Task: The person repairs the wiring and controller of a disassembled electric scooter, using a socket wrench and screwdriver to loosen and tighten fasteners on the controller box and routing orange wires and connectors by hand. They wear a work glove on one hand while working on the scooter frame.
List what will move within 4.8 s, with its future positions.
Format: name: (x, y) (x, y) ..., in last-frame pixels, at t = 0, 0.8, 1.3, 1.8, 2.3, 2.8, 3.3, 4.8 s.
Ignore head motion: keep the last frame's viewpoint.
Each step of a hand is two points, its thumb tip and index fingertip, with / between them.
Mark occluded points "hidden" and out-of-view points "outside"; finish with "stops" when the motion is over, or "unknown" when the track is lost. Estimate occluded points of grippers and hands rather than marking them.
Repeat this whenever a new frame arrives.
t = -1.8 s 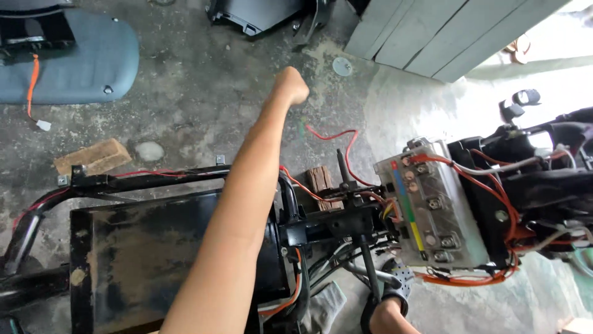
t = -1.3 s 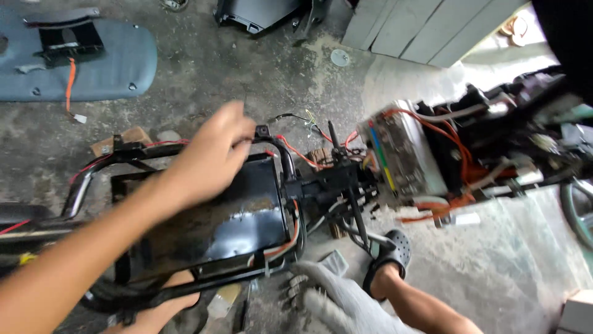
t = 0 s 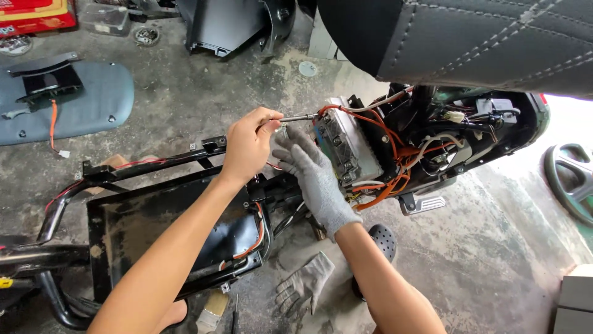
metal T-handle socket wrench: (285, 119) (293, 122) (297, 122) (296, 123) (277, 130) (291, 123) (289, 123) (283, 129)
left hand: (275, 119)/(277, 115) (284, 128)/(290, 120) (288, 126)/(293, 120) (265, 104)/(288, 110) (275, 130)/(280, 134) (272, 127)/(282, 120) (265, 125)/(287, 108) (295, 117)/(287, 105)
right hand: (296, 146)/(289, 129) (340, 114)/(344, 107) (342, 115)/(344, 108) (341, 113)/(344, 107) (341, 118)/(343, 110) (337, 116)/(341, 108) stops

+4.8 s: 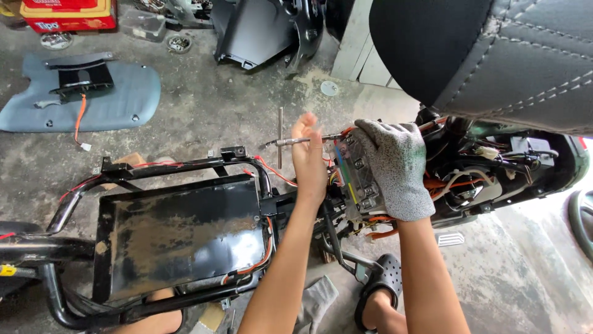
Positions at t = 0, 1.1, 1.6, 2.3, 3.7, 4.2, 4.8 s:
metal T-handle socket wrench: (302, 140) (309, 134) (317, 128) (312, 128) (302, 134) (325, 128) (349, 134)
left hand: (315, 129)/(308, 117) (330, 128)/(326, 122) (331, 131)/(332, 122) (335, 129)/(331, 127) (316, 121)/(326, 130) (343, 140)/(338, 134) (341, 143)/(344, 132)
right hand: (356, 132)/(360, 126) (366, 138)/(369, 133) (368, 139)/(370, 133) (368, 136)/(371, 129) stops

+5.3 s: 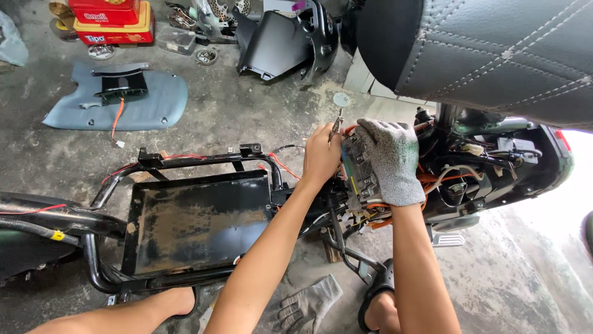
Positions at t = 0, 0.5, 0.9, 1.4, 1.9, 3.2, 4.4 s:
metal T-handle socket wrench: (335, 130) (318, 128) (321, 126) (295, 143) (274, 194) (271, 241) (275, 261)
left hand: (337, 133)/(335, 125) (338, 132)/(341, 134) (341, 130)/(342, 137) (316, 144)/(318, 148) (296, 202)/(299, 199) (294, 256)/(297, 257) (292, 284)/(303, 280)
right hand: (360, 131)/(364, 122) (361, 130)/(364, 121) (361, 131)/(364, 123) (361, 130)/(364, 121) (359, 128)/(364, 120) (392, 140)/(393, 124) (339, 115)/(348, 118)

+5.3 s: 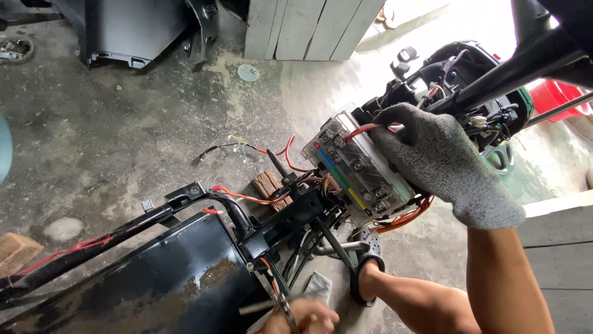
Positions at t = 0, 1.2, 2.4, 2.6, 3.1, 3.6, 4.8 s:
metal T-handle socket wrench: (288, 316) (286, 147) (299, 148) (302, 152) (302, 148) (320, 151) (305, 152)
orange cable with red-sleeved terminal: (372, 126) (338, 120) (338, 119) (339, 118) (339, 119) (336, 118) (322, 122)
left hand: (332, 333)/(336, 323) (320, 147)/(312, 150) (324, 150)/(317, 149) (328, 154)/(318, 143) (320, 145)/(316, 142) (358, 155)/(347, 151) (332, 152)/(328, 156)
right hand: (378, 133)/(382, 120) (384, 144)/(381, 132) (387, 146)/(384, 133) (390, 145)/(387, 132) (393, 146)/(388, 132) (391, 147)/(388, 133) (372, 148)/(373, 135)

